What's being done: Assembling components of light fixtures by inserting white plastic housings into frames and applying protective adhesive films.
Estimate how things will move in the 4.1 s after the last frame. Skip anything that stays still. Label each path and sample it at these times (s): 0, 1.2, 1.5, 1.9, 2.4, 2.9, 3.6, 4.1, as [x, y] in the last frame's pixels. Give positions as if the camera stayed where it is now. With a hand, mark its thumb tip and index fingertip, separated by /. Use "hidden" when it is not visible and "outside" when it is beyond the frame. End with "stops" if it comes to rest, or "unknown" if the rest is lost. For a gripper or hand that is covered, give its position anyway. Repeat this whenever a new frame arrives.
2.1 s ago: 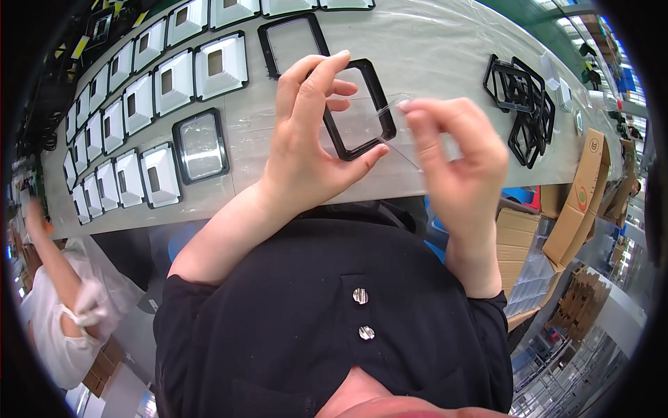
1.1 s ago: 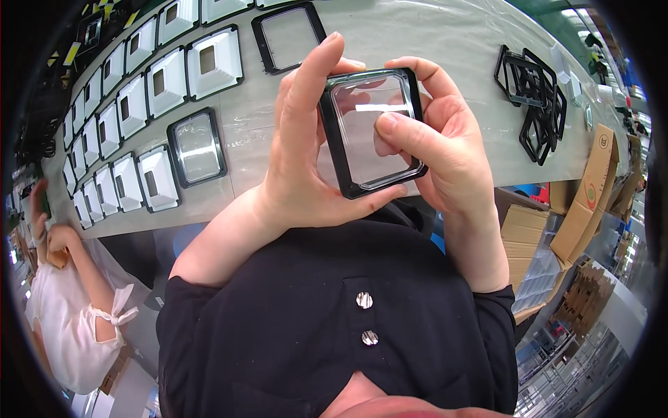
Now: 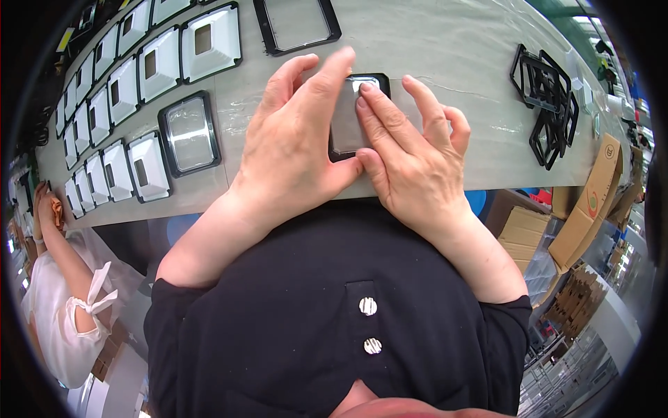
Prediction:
black plastic frame: [359, 117] [338, 114] [312, 99] [249, 104] stops
clear plastic cover: [359, 117] [338, 114] [312, 99] [249, 104] stops
black plastic frame: hidden hidden hidden hidden [570, 102] [545, 86] [460, 122] [490, 141]
clear plastic cover: hidden hidden hidden hidden hidden [561, 114] [543, 92] [465, 106]
left hand: [347, 148]/[354, 57] [328, 168]/[298, 60] [302, 173]/[323, 132] [227, 195]/[242, 180] [402, 126]/[448, 102] [507, 91]/[527, 50] [404, 127]/[464, 67] [427, 178]/[457, 42]
right hand: [363, 148]/[370, 107] [333, 162]/[331, 114] [312, 162]/[304, 114] [256, 150]/[238, 96] [570, 103]/[578, 106] [563, 102]/[569, 102] [564, 105]/[560, 94] [495, 139]/[506, 112]

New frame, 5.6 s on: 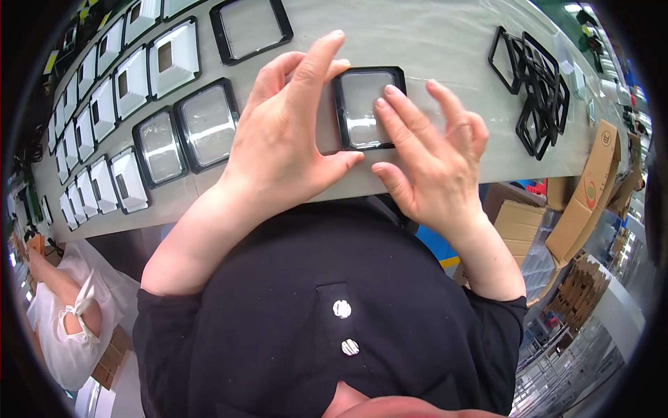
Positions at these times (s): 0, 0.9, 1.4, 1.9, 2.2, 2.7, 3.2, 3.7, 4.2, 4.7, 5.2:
black plastic frame: [372, 109] [325, 22] [330, 8] [330, 8] [314, 18] [328, 23] [326, 23] [303, 10] stops
clear plastic cover: [372, 109] [326, 22] [330, 8] [330, 8] [314, 18] [328, 23] [326, 23] [303, 10] stops
black frame with speckled clear cover: [252, 26] [232, 36] [235, 33] [237, 40] [224, 33] [243, 40] [242, 41] [229, 34] stops
left hand: [343, 150]/[342, 34] [269, 82]/[259, 37] [236, 84]/[238, 41] [219, 109]/[218, 88] [190, 102]/[196, 73] [240, 112]/[240, 67] [234, 107]/[239, 65] [54, 218]/[48, 186] [189, 184]/[177, 152] [207, 154]/[201, 120] [248, 152]/[257, 118]
right hand: [375, 158]/[391, 105] [310, 58]/[344, 7] [276, 79]/[263, 28] [258, 83]/[253, 37] [287, 55]/[302, 0] [333, 61]/[327, 30] [366, 49]/[319, 29] [256, 178]/[226, 139] [221, 179]/[209, 144] [565, 88]/[573, 91] [562, 70]/[574, 71]

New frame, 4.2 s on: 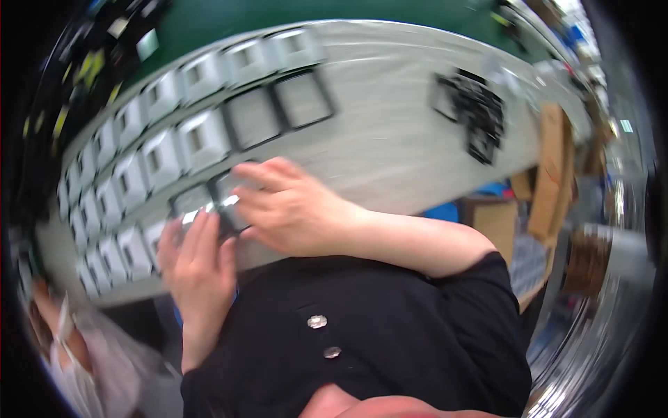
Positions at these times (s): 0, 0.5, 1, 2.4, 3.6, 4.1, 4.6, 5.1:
black plastic frame: hidden hidden hidden [402, 150] [378, 169] [368, 171] [357, 171] [281, 182]
clear plastic cover: hidden hidden hidden [509, 115] [378, 169] [368, 171] [357, 171] [281, 182]
left hand: [224, 244]/[211, 217] [247, 215]/[243, 188] [282, 210]/[288, 184] [388, 180]/[400, 112] [372, 209]/[354, 101] [364, 209]/[351, 114] [346, 200]/[347, 125] [275, 215]/[275, 173]
right hand: [255, 236]/[242, 208] [504, 96]/[513, 95] [497, 82]/[509, 77] [520, 105]/[508, 102] [384, 161]/[389, 123] [368, 166]/[382, 118] [359, 202]/[358, 170] [383, 157]/[383, 125]

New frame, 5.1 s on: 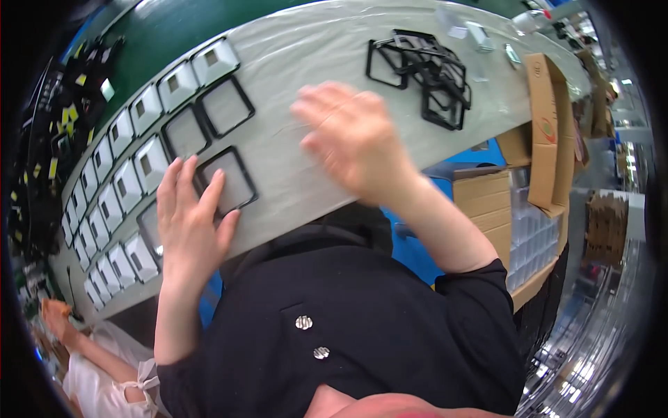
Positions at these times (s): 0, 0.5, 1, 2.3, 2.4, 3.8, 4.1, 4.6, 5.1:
black plastic frame: [224, 182] [218, 174] [211, 173] stops
clear plastic cover: [224, 182] [218, 174] [210, 174] stops
black plastic frame: hidden hidden hidden [344, 116] [335, 121] [305, 162] [300, 156] [296, 154] [256, 144]
clear plastic cover: hidden hidden hidden [372, 121] [369, 128] [300, 162] [299, 159] [301, 156] [311, 199]
left hand: [225, 214]/[217, 175] [229, 210]/[218, 167] [215, 202]/[212, 166] [287, 177]/[289, 119] [298, 174]/[303, 116] [304, 198]/[277, 117] [300, 192]/[270, 115] [308, 194]/[263, 121] [281, 182]/[213, 120]
right hand: [309, 140]/[301, 107] [466, 64]/[479, 63] [471, 63]/[484, 52] [384, 122]/[366, 116] [374, 125]/[357, 119] [319, 169]/[312, 126] [326, 147]/[314, 121] [307, 147]/[293, 139] [326, 178]/[322, 138]

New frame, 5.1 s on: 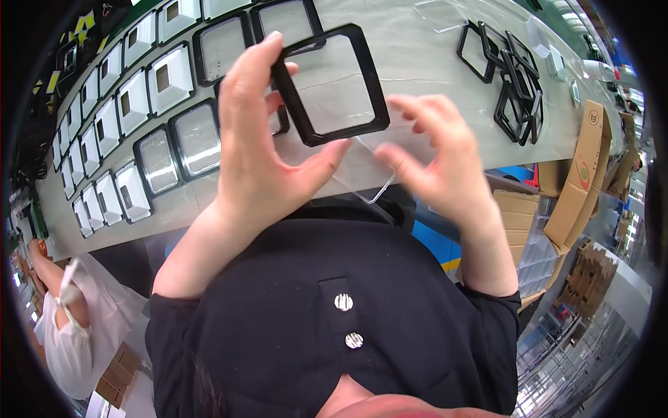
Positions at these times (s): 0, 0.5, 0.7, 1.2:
black plastic frame: [330, 85] [331, 103] [363, 126] [376, 132]
clear plastic cover: [365, 167] [380, 170] [365, 126] [378, 132]
left hand: [339, 139]/[285, 36] [329, 149]/[304, 48] [351, 172]/[325, 53] [364, 183]/[334, 48]
right hand: [389, 149]/[399, 103] [401, 175]/[414, 153] [392, 133]/[411, 104] [400, 141]/[406, 89]

